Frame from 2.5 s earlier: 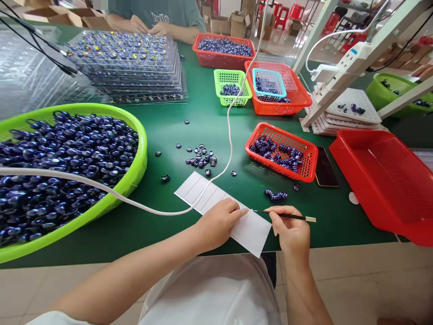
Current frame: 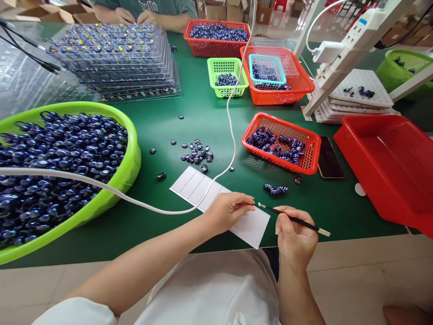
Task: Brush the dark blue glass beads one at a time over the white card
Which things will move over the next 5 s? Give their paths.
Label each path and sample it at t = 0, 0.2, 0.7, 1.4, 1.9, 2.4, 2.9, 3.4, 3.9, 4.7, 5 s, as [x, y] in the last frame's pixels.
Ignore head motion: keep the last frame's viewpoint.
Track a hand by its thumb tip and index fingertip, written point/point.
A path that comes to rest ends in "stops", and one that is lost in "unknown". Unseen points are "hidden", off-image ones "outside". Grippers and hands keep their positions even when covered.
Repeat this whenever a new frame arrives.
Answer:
thin black brush tool with pale end: [294, 219] [295, 219] [290, 223] [288, 224] [288, 224] [286, 225] [285, 224] [285, 225] [282, 228] [303, 228] [303, 227]
dark blue glass bead: hidden hidden [251, 205] [251, 205] [252, 205] [251, 204] [251, 204] [250, 205] [250, 204] [268, 187] [266, 187]
left hand: [253, 208]/[255, 207] [254, 211]/[253, 207] [255, 211]/[254, 203] [255, 211]/[252, 203] [256, 211]/[252, 203] [256, 210]/[252, 203] [254, 208]/[252, 203] [251, 208]/[252, 204] [254, 209]/[254, 205] [267, 189]/[270, 186] [264, 190]/[267, 184]
right hand: [281, 212]/[287, 214] [281, 212]/[287, 214] [273, 216]/[277, 216] [268, 217]/[272, 216] [269, 216]/[273, 215] [268, 217]/[271, 216] [267, 217]/[270, 215] [266, 216]/[269, 217] [264, 218]/[268, 216] [287, 218]/[290, 217] [287, 217]/[291, 216]

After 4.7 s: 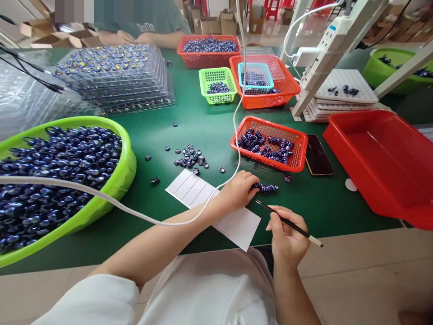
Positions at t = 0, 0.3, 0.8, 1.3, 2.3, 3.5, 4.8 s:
thin black brush tool with pale end: [290, 224] [289, 222] [259, 220] [252, 220] [288, 213] [277, 220] [276, 222]
dark blue glass bead: hidden hidden hidden [214, 234] hidden [241, 202] [243, 205]
left hand: [258, 189]/[260, 185] [254, 190]/[257, 184] [207, 239]/[227, 235] [208, 241]/[225, 236] [242, 207]/[239, 205] [241, 207]/[249, 199] [241, 209]/[250, 203]
right hand: [274, 214]/[277, 214] [273, 213]/[278, 213] [245, 222]/[246, 222] [239, 224]/[241, 225] [276, 208]/[283, 210] [261, 216]/[265, 214] [258, 216]/[259, 214]

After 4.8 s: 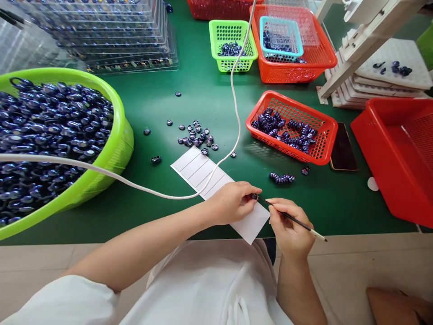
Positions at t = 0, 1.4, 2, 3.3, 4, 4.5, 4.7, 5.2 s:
thin black brush tool with pale end: [294, 219] [309, 221] [315, 222] [278, 193] [291, 208] stops
dark blue glass bead: [254, 196] hidden [272, 176] hidden hidden hidden hidden hidden
left hand: [253, 200]/[263, 195] [214, 166]/[220, 149] [271, 180]/[274, 176] [230, 205]/[240, 205] [233, 203]/[241, 203] [236, 214]/[249, 208] stops
right hand: [271, 210]/[274, 208] [289, 209]/[295, 210] [298, 209]/[302, 211] [260, 192]/[263, 193] [273, 203]/[275, 204] stops

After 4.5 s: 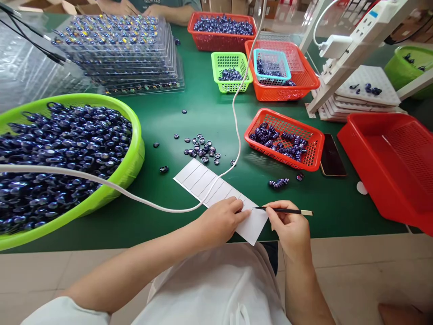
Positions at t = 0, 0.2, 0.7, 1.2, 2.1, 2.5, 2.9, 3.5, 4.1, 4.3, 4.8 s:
thin black brush tool with pale end: [284, 210] [283, 209] [286, 210] [282, 208] [294, 212] [296, 213] [293, 217] [289, 218] [289, 218] [288, 218] [285, 223]
left hand: [237, 218]/[250, 213] [237, 219]/[250, 213] [238, 218]/[250, 213] [238, 216]/[248, 216] [252, 211]/[250, 207] [259, 205]/[255, 200] [256, 207]/[255, 192] [254, 207]/[257, 192] stops
right hand: [268, 207]/[269, 208] [268, 205]/[269, 207] [269, 206]/[272, 208] [267, 205]/[269, 206] [281, 206]/[286, 208] [283, 207]/[289, 208] [276, 211]/[279, 211] [270, 211]/[271, 211] [268, 212]/[271, 211] [269, 211]/[271, 211] [266, 215]/[264, 215]

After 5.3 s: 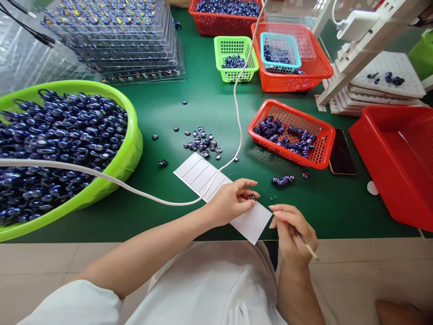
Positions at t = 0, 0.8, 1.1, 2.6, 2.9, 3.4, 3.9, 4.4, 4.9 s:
thin black brush tool with pale end: [298, 235] [301, 208] [301, 212] [320, 217] [320, 217] [308, 210] [286, 205] [285, 205] [291, 207]
dark blue glass bead: [252, 198] [254, 198] [254, 198] hidden [272, 183] [261, 186] hidden hidden hidden
left hand: [256, 204]/[258, 186] [256, 205]/[260, 186] [255, 205]/[260, 186] [269, 185]/[273, 174] [272, 185]/[276, 182] [258, 190]/[266, 180] [238, 210]/[250, 212] stops
right hand: [278, 217]/[274, 217] [280, 201]/[281, 200] [279, 204]/[281, 201] [302, 204]/[305, 206] [303, 205]/[306, 205] [290, 204]/[295, 201] [268, 204]/[273, 203] [267, 203]/[272, 204] [272, 204]/[278, 205]

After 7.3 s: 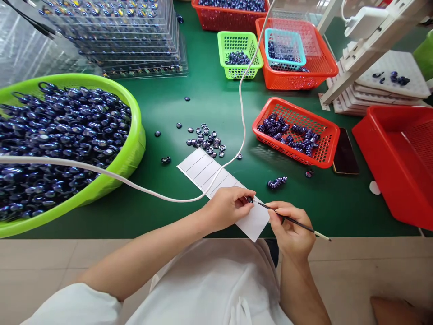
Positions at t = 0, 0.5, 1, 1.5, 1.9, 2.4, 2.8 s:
thin black brush tool with pale end: [294, 221] [290, 221] [288, 221] [284, 226] [288, 226] [286, 219] [299, 218]
dark blue glass bead: [250, 200] [250, 199] [250, 200] [250, 200] [250, 200] [250, 200] [226, 172]
left hand: [251, 204]/[257, 197] [251, 205]/[254, 199] [250, 205]/[254, 199] [250, 205]/[254, 202] [250, 205]/[253, 200] [250, 205]/[253, 201] [226, 174]/[231, 169]
right hand: [270, 215]/[278, 213] [268, 213]/[273, 213] [265, 213]/[271, 213] [263, 217]/[264, 217] [266, 216]/[268, 217] [265, 212]/[268, 213] [278, 210]/[284, 210]

